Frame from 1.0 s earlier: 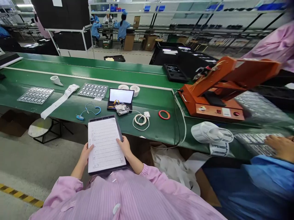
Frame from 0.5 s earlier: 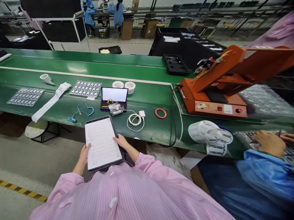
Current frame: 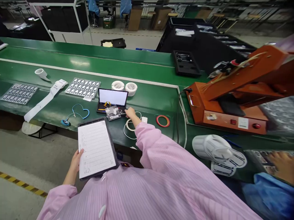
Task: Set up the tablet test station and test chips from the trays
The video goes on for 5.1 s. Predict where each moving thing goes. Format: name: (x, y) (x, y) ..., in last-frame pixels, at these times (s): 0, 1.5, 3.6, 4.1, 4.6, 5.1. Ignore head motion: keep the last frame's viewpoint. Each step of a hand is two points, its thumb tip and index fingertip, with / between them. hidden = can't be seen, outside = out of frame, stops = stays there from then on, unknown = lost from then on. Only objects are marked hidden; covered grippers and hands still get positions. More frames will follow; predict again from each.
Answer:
black clipboard with paper form: (96, 149) (89, 128) (85, 114) (83, 110) (80, 113) (80, 113)
clear tray of chips: (83, 88) (83, 88) (87, 86) (88, 84) (85, 82) (77, 79)
tablet with attached test board: (113, 101) (117, 96) stops
left hand: (84, 150)/(84, 148) (75, 124)/(77, 124) (69, 124)/(70, 125) (68, 121)/(68, 121) (70, 86)/(71, 87) (63, 82)/(65, 83)
right hand: (125, 110)/(126, 111) (98, 136)/(107, 134) (100, 89)/(101, 89) (100, 86)/(100, 85) (98, 84)/(99, 84) (89, 81)/(92, 80)

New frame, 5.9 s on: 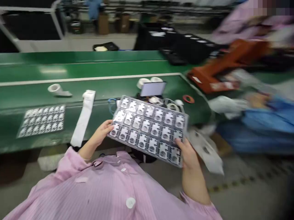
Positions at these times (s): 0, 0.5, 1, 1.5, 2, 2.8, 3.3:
clear tray of chips: (148, 130) (228, 188) outside outside outside outside outside
left hand: (117, 127)/(118, 122) (184, 166)/(178, 157) (239, 189)/(226, 177) (261, 163)/(247, 155) (292, 151)/(266, 143) outside outside/(287, 134)
right hand: (177, 139)/(177, 134) outside outside outside outside outside outside

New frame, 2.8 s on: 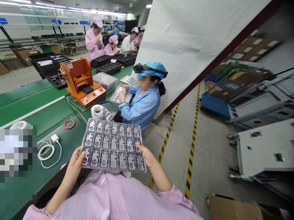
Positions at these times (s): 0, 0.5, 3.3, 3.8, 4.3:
clear tray of chips: (113, 145) (122, 135) hidden hidden hidden
left hand: (85, 150)/(86, 146) (99, 136)/(100, 131) unknown
right hand: (135, 143)/(132, 142) (140, 139)/(139, 137) unknown

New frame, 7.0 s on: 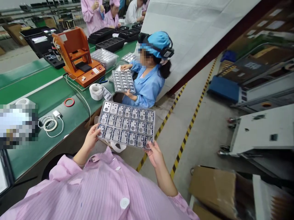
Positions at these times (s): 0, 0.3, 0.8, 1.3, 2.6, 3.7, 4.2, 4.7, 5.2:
clear tray of chips: (126, 125) (126, 116) (121, 109) (121, 108) (118, 107) stops
left hand: (101, 129)/(101, 124) (104, 122)/(104, 117) (100, 116)/(101, 108) (101, 108)/(102, 103) (99, 106)/(100, 102) stops
right hand: (149, 142)/(150, 141) (148, 130)/(148, 128) (143, 121)/(143, 119) (142, 120)/(142, 118) (139, 119)/(140, 117) (137, 119)/(138, 117) stops

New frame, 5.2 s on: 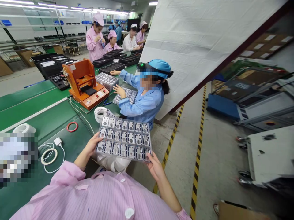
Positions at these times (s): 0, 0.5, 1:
clear tray of chips: (124, 139) (126, 128) (127, 127)
left hand: (104, 137)/(104, 130) (109, 125)/(110, 120) (111, 122)/(112, 118)
right hand: (147, 153)/(147, 149) (146, 146)/(147, 144) (144, 143)/(146, 142)

